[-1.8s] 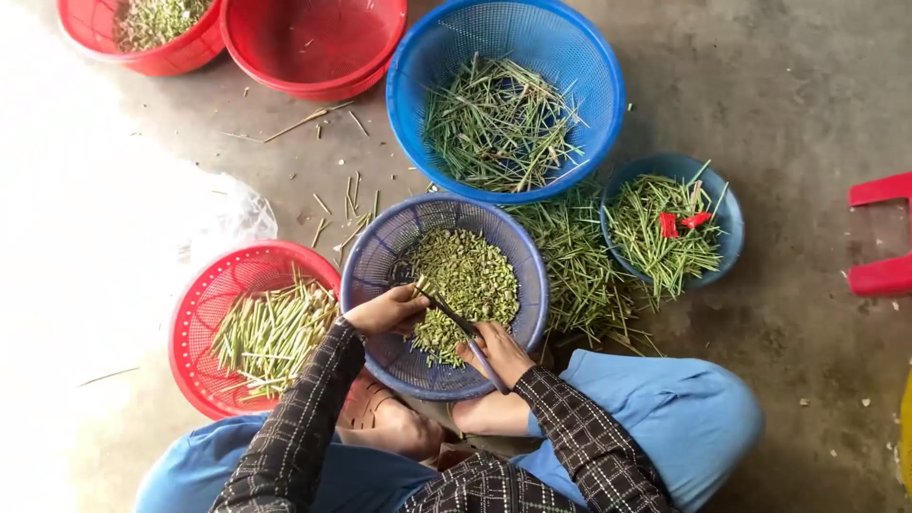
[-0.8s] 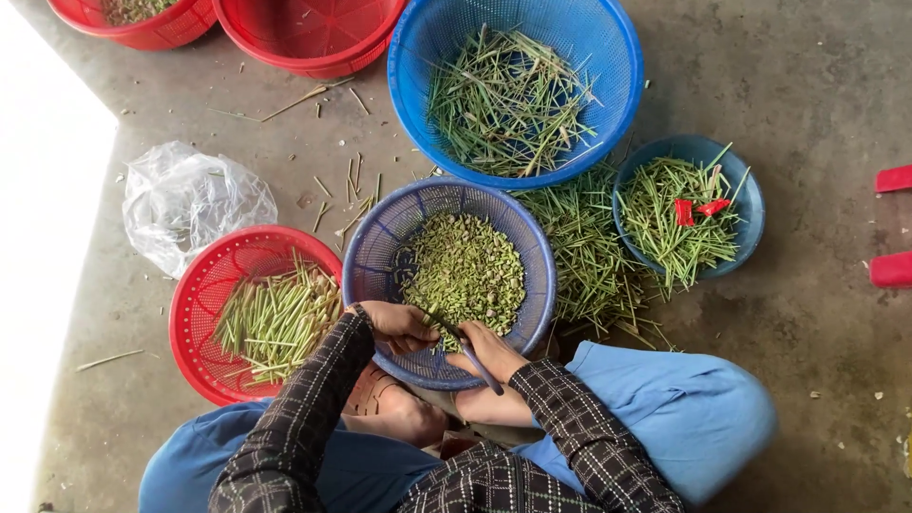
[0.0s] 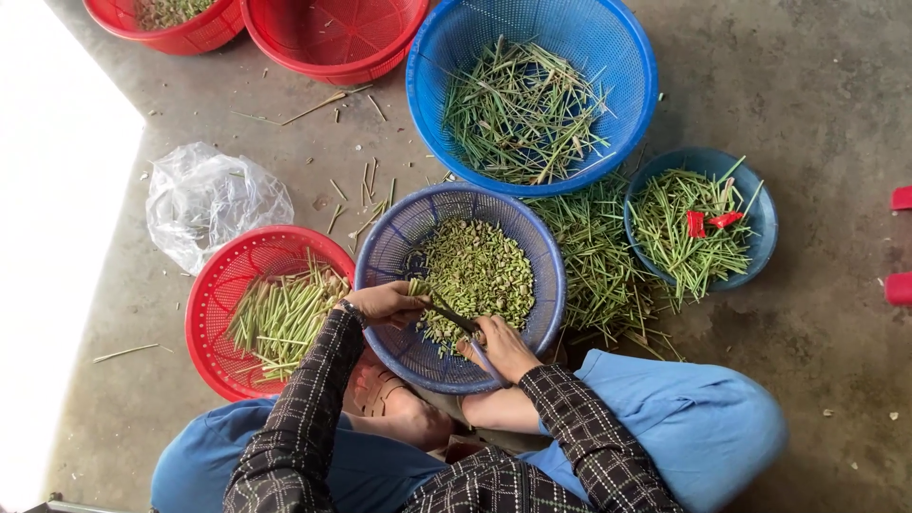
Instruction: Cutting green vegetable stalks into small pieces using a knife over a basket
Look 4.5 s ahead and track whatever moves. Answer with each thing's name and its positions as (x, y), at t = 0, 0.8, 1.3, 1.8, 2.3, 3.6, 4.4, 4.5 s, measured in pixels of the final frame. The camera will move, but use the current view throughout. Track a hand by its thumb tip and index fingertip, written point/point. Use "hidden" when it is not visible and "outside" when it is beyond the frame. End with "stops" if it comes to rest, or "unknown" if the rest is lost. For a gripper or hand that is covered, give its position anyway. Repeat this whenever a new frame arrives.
bunch of short green stalk ends: (416, 288) (421, 297) (431, 309) (413, 274) hidden (430, 280) (425, 287) (424, 286)
left hand: (430, 300)/(418, 306) (435, 312)/(415, 319) (445, 322)/(430, 336) (432, 285)/(422, 285) (421, 294)/(421, 285) (437, 290)/(435, 289) (438, 297)/(424, 316) (436, 294)/(424, 313)
right hand: (455, 340)/(476, 329) (465, 347)/(479, 351) (456, 353)/(473, 345) (454, 333)/(480, 347) (445, 329)/(460, 350) (451, 324)/(470, 342) (458, 337)/(476, 339) (465, 336)/(479, 345)

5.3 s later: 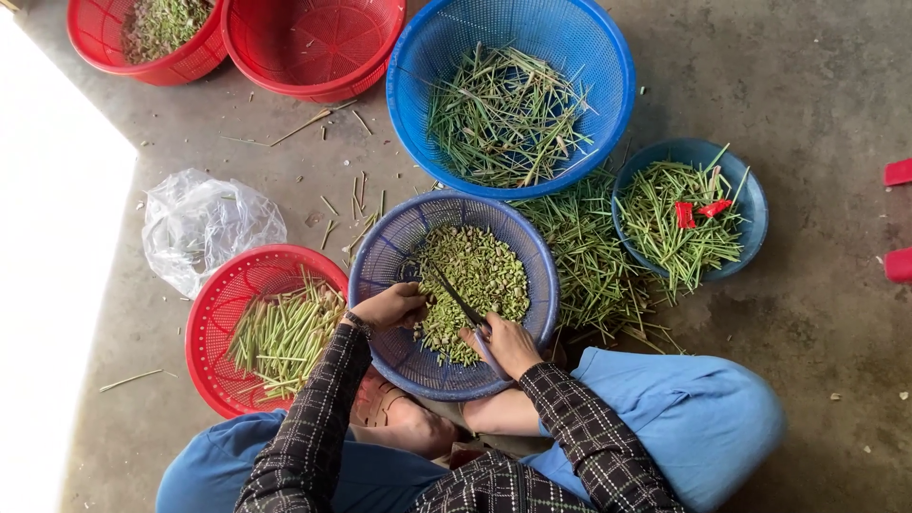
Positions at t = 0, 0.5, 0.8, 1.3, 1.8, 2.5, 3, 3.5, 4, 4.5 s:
scissors with lavender handles: (475, 319) (466, 331) (471, 327) (468, 329) (471, 328) (469, 330) (485, 321) (513, 308) (470, 317) (465, 314)
left hand: (423, 295)/(423, 305) (434, 310)/(434, 322) (427, 302)/(426, 312) (432, 313)/(442, 323) (428, 305)/(426, 317) (428, 304)/(434, 313) (408, 323)/(406, 322) (423, 305)/(417, 291) (429, 293)/(429, 289) (429, 283)/(427, 282)
right hand: (461, 331)/(488, 338) (457, 346)/(480, 348) (458, 340)/(487, 347) (453, 346)/(479, 341) (464, 342)/(485, 348) (464, 343)/(484, 346) (471, 330)/(495, 341) (494, 318)/(514, 330) (457, 325)/(489, 332) (458, 327)/(474, 335)

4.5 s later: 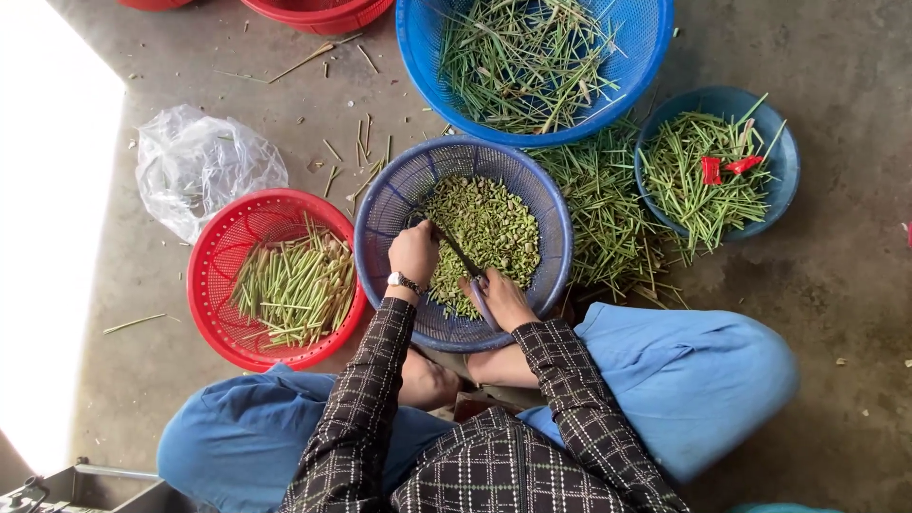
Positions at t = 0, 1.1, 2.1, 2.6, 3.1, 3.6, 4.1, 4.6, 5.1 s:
scissors with lavender handles: (473, 271) (473, 275) (494, 265) (559, 232) (556, 229) (553, 224) (524, 244) (512, 249) (501, 249)
purple mesh basket: (463, 244) (463, 244) (463, 244) (474, 247) (470, 248) (463, 245) (454, 259) stops
left hand: (436, 238)/(434, 236) (443, 251)/(441, 241) (462, 244)/(442, 222) (456, 273)/(458, 271) (425, 254)/(433, 227) (378, 213)/(378, 208) (288, 280)/(274, 272) (295, 290)/(268, 286) (289, 287)/(273, 284)
right hand: (466, 284)/(481, 292) (462, 291)/(482, 296) (475, 273)/(496, 292) (528, 246)/(542, 260) (530, 242)/(537, 259) (525, 236)/(532, 249) (504, 254)/(517, 269) (495, 265)/(511, 275) (482, 271)/(501, 279)

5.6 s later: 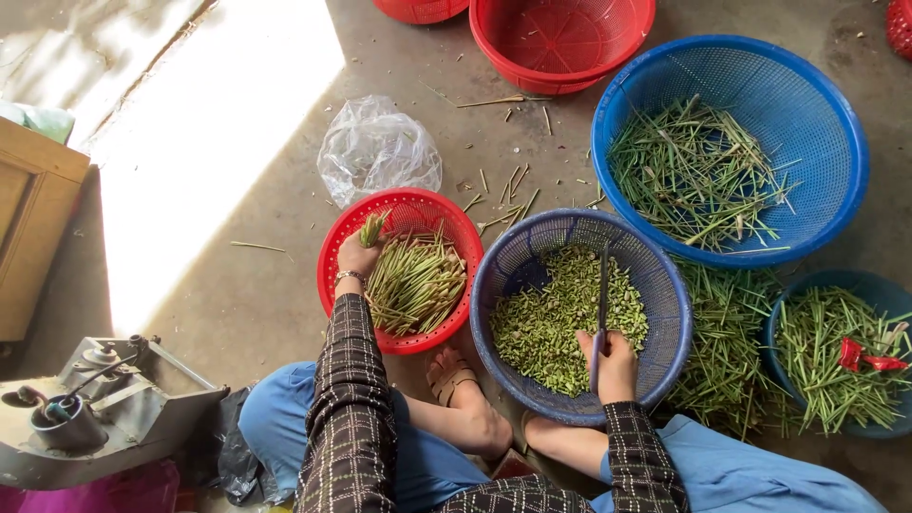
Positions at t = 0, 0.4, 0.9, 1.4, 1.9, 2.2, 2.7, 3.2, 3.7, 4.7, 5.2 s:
scissors with lavender handles: (601, 321) (580, 325) (582, 318) (621, 321) (591, 330) (565, 328) (564, 331) (561, 326) (566, 336) (603, 313) (592, 319)
bundle of long pale green stalks: (369, 234) (357, 220) (535, 274) (546, 277) (533, 275) (529, 285) (517, 284) (519, 288) (523, 289) (533, 356) (534, 286)
left hand: (390, 238)/(377, 238) (381, 213)/(376, 216) (551, 301)/(548, 286) (558, 297)/(556, 283) (532, 285)/(530, 276) (540, 284)/(543, 281) (532, 288)/(534, 288) (535, 283)/(538, 285) (543, 285)/(543, 290) (585, 382)/(585, 321) (541, 309)/(535, 305)
right hand: (577, 332)/(590, 349) (557, 337)/(577, 354) (576, 330)/(588, 339) (609, 331)/(620, 334) (574, 340)/(590, 351) (563, 330)/(549, 354) (551, 338)/(554, 375) (566, 327)/(552, 356) (551, 345)/(551, 366) (581, 322)/(591, 334) (573, 320)/(577, 343)

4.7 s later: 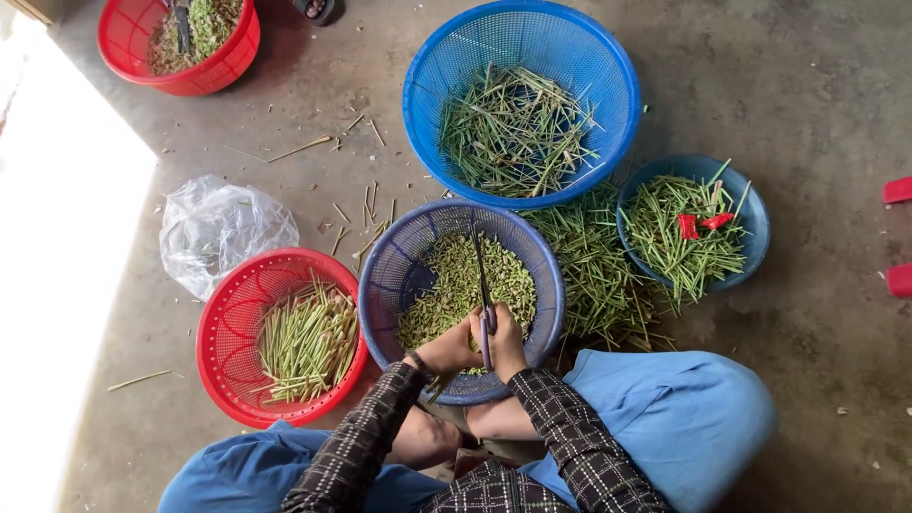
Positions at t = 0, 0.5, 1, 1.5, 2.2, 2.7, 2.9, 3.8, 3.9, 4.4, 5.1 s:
scissors with lavender handles: (486, 299) (485, 306) (451, 335) (462, 336) (467, 332) (455, 333) (452, 330) (467, 329) (461, 332) (482, 303) (481, 295)
bundle of long pale green stalks: (445, 368) (426, 300) (404, 297) (415, 317) (421, 314) (395, 303) (402, 309) (427, 321) (422, 318) (434, 320) (451, 322)
left hand: (495, 370)/(480, 311) (441, 317)/(436, 316) (405, 300)/(405, 300) (429, 309)/(433, 306) (437, 304)/(438, 304) (408, 289)/(408, 290) (416, 293)/(417, 297) (443, 311)/(442, 311) (437, 307)/(437, 309) (471, 333)/(462, 297) (455, 338)/(445, 341)
right hand: (470, 317)/(485, 322) (467, 316)/(484, 333) (453, 337)/(454, 366) (447, 340)/(456, 363) (457, 353)/(459, 367) (455, 335)/(460, 372) (448, 331)/(453, 367) (450, 352)/(450, 368) (455, 358)/(456, 370) (459, 311)/(482, 323) (464, 309)/(479, 321)

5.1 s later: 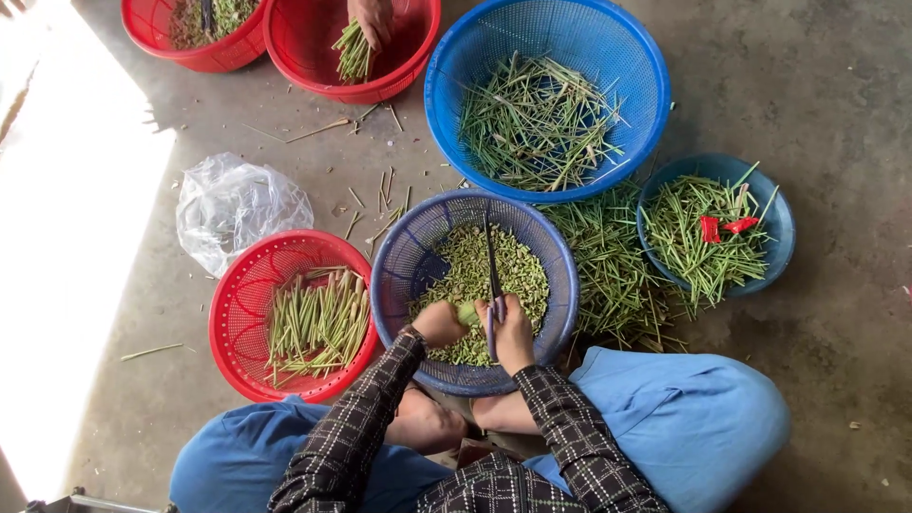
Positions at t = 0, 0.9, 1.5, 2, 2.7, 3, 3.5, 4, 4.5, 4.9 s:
scissors with lavender handles: (494, 288) (460, 329) (469, 326) (468, 324) (461, 327) (460, 329) (469, 326) (463, 338) (454, 332) (462, 330)
bundle of long pale green stalks: (462, 313) (415, 307) (427, 311) (411, 300) (422, 305) (418, 301) (432, 309) (410, 296) (414, 301) (426, 306)
left hand: (465, 329)/(455, 332) (433, 295)/(434, 300) (446, 301)/(448, 305) (432, 293)/(431, 293) (440, 293)/(438, 293) (436, 288)/(436, 290) (451, 300)/(451, 301) (434, 291)/(429, 290) (424, 288)/(425, 286) (443, 294)/(443, 294)
right hand: (477, 300)/(491, 313) (452, 348)/(453, 360) (455, 340)/(457, 358) (460, 341)/(467, 360) (451, 337)/(452, 352) (456, 356)/(455, 365) (458, 347)/(454, 359) (460, 357)/(466, 368) (444, 341)/(454, 363) (453, 353)/(452, 362)

